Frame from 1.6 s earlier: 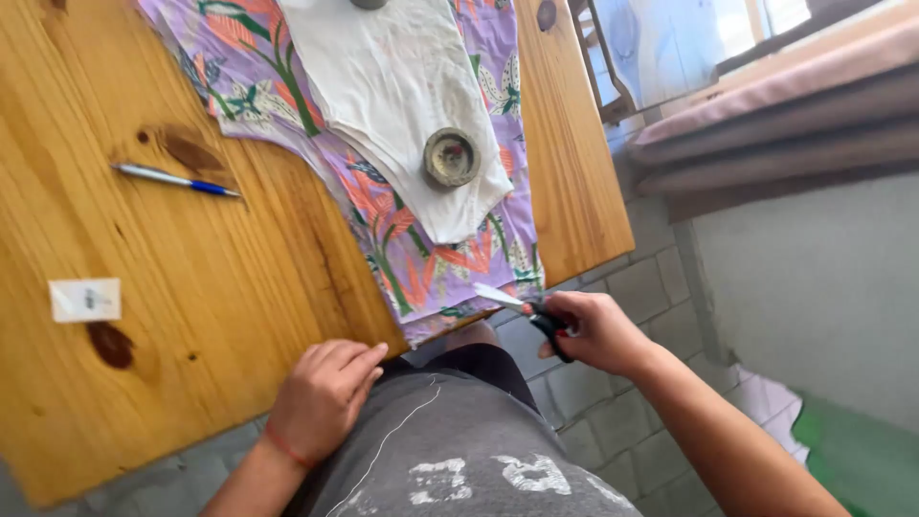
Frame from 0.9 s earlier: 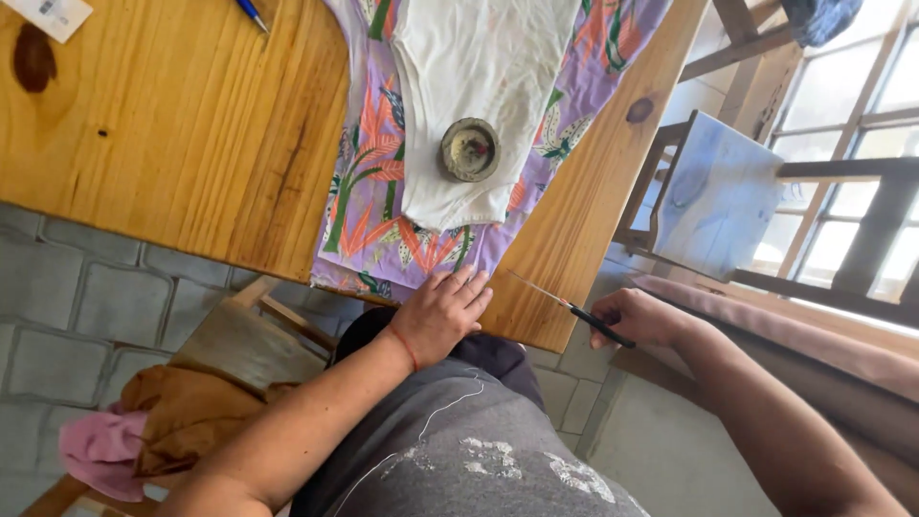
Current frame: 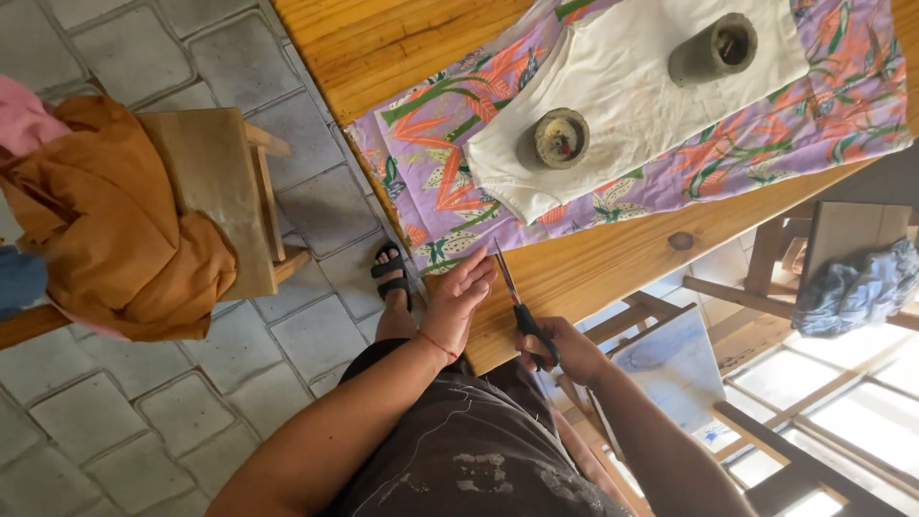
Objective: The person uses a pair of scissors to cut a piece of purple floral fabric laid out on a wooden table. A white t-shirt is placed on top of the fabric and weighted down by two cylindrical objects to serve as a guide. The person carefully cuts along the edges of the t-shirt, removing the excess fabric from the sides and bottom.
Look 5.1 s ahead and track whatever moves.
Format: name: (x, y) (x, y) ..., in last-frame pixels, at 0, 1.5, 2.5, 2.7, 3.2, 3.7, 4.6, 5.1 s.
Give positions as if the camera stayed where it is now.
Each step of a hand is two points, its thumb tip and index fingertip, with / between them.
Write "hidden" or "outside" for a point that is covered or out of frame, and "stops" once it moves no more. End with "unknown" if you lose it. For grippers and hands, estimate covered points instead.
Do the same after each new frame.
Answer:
black-handled scissors: (520, 309) (513, 294) (511, 284) (512, 283) (513, 276) (514, 270) (510, 264) (510, 261)
right hand: (516, 340)/(521, 349) (506, 322)/(510, 332) (505, 311)/(512, 322) (505, 309)/(511, 320) (506, 307)/(517, 314) (510, 300)/(524, 309) (505, 290)/(517, 304) (506, 288)/(521, 300)

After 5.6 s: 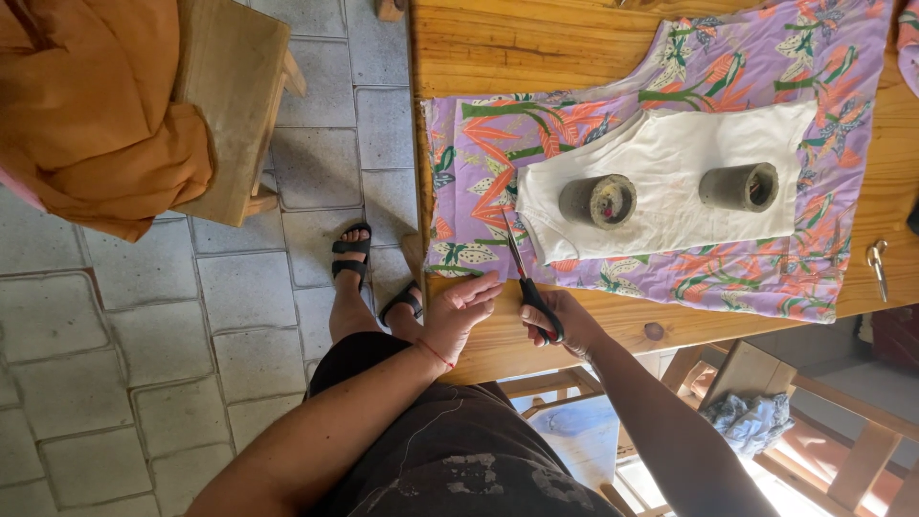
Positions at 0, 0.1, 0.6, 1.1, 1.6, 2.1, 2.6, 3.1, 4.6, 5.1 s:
black-handled scissors: (526, 283) (525, 282) (530, 276) (533, 274) (537, 267) (540, 262) (542, 260) (540, 258) (512, 269) (505, 261)
right hand: (513, 310)/(523, 323) (513, 310)/(524, 322) (520, 304)/(532, 316) (522, 304)/(536, 314) (523, 299)/(544, 303) (530, 296)/(552, 297) (534, 297)/(558, 296) (530, 294)/(553, 292) (502, 293)/(505, 311) (490, 282)/(493, 303)

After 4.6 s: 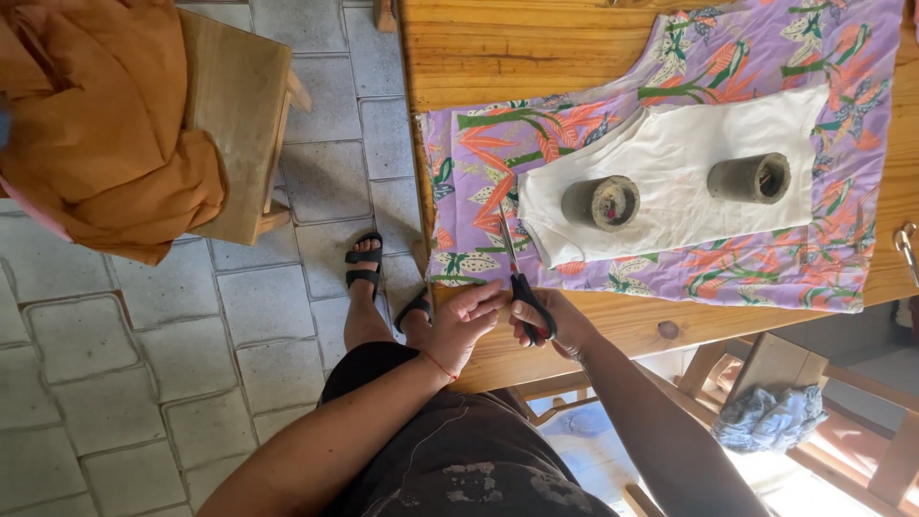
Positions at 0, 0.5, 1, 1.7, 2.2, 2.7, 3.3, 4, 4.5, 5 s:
black-handled scissors: (517, 279) (509, 270) (510, 267) (507, 266) (505, 266) (505, 265) (505, 265) (506, 259) (506, 251) (505, 247)
right hand: (508, 303)/(512, 320) (495, 293)/(500, 313) (496, 289)/(497, 309) (491, 287)/(495, 308) (489, 287)/(493, 309) (489, 286)/(492, 308) (486, 284)/(490, 308) (489, 278)/(494, 302) (488, 268)/(491, 292) (487, 264)/(491, 290)

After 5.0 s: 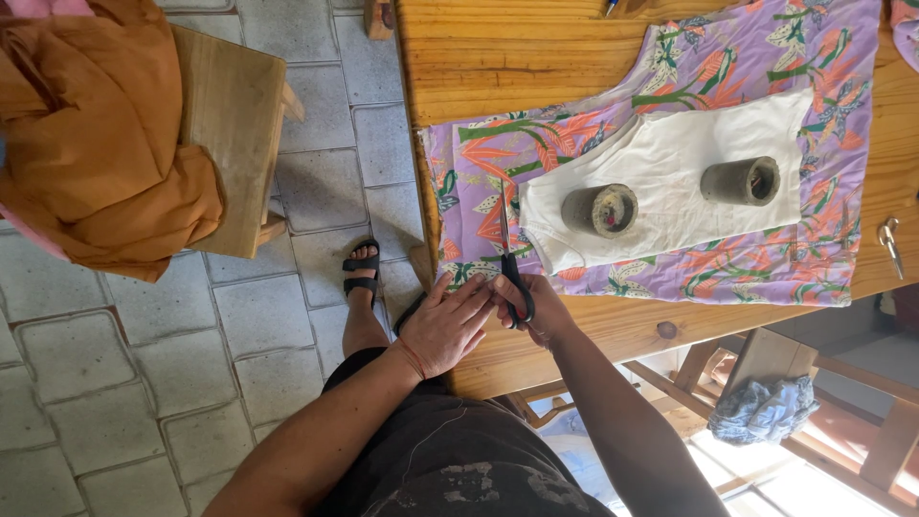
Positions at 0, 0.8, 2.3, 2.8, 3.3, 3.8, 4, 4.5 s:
black-handled scissors: (508, 257) (508, 247) (509, 239) (537, 327) (472, 325) (469, 314) (460, 273) (441, 205)
purple floral fabric: (669, 273) (668, 273) (667, 272) (696, 274) (570, 134) (575, 130) (593, 120) (590, 125)
left hand: (489, 330)/(499, 296) (489, 330)/(498, 296) (490, 328)/(501, 295) (486, 261)/(499, 237) (468, 104)/(483, 76) (464, 211)/(489, 174) (476, 183)/(489, 164) (460, 166)/(489, 158)
right hand: (492, 274)/(496, 299) (492, 263)/(495, 290) (495, 254)/(496, 281) (522, 357)/(525, 372) (443, 345)/(448, 368) (438, 332)/(441, 359) (430, 284)/(424, 312) (414, 185)/(388, 206)

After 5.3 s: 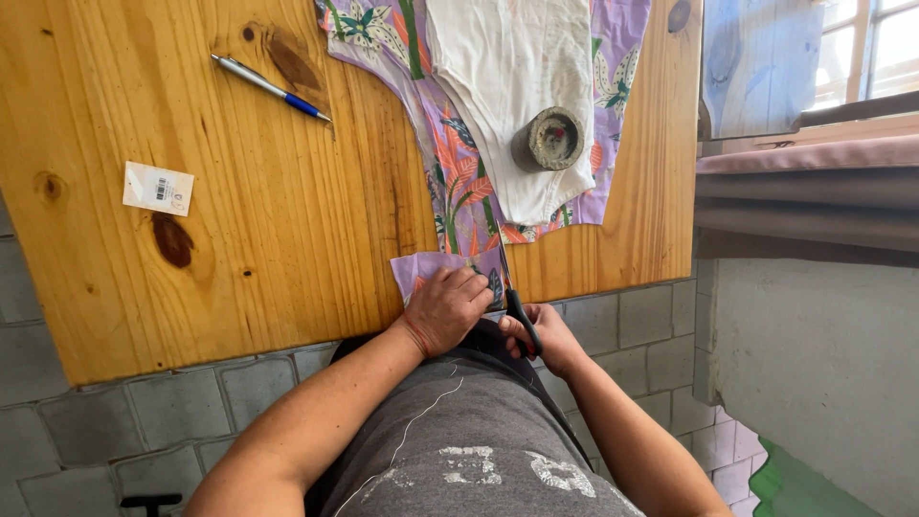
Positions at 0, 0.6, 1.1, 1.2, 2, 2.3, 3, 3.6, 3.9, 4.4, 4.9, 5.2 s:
black-handled scissors: (511, 294) (513, 288) (511, 289) (512, 288) (512, 278) (513, 268) (513, 257) (512, 246) (513, 243) (512, 233) (509, 220) (507, 212)
right hand: (495, 320)/(508, 336) (500, 313)/(508, 331) (498, 313)/(509, 331) (499, 312)/(510, 331) (500, 302)/(511, 322) (499, 292)/(511, 312) (499, 280)/(512, 302) (499, 270)/(514, 293) (500, 267)/(516, 290) (500, 258)/(516, 281) (500, 242)/(516, 267) (498, 232)/(512, 257)

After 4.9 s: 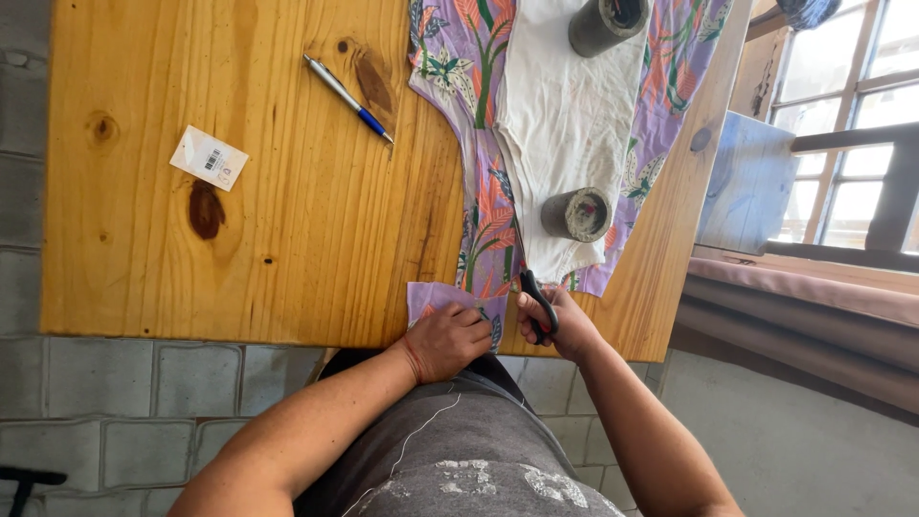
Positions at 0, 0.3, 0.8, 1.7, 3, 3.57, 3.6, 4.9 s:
black-handled scissors: (527, 274) (527, 267) (528, 262) (529, 244) (643, 159) (656, 126) (640, 148) (546, 250)
short gray cylindrical weight: (579, 215) (579, 215) (579, 215) (579, 215) (619, 152) (642, 103) stops
left hand: (489, 341)/(485, 341) (488, 340)/(485, 342) (487, 338)/(485, 341) (486, 337)/(483, 339) (507, 326)/(536, 257) stops
right hand: (515, 293)/(523, 319) (516, 283)/(520, 309) (517, 279)/(526, 307) (514, 263)/(527, 289) (603, 177)/(664, 145) (605, 179)/(660, 137) (598, 197)/(641, 157) (543, 273)/(549, 295)

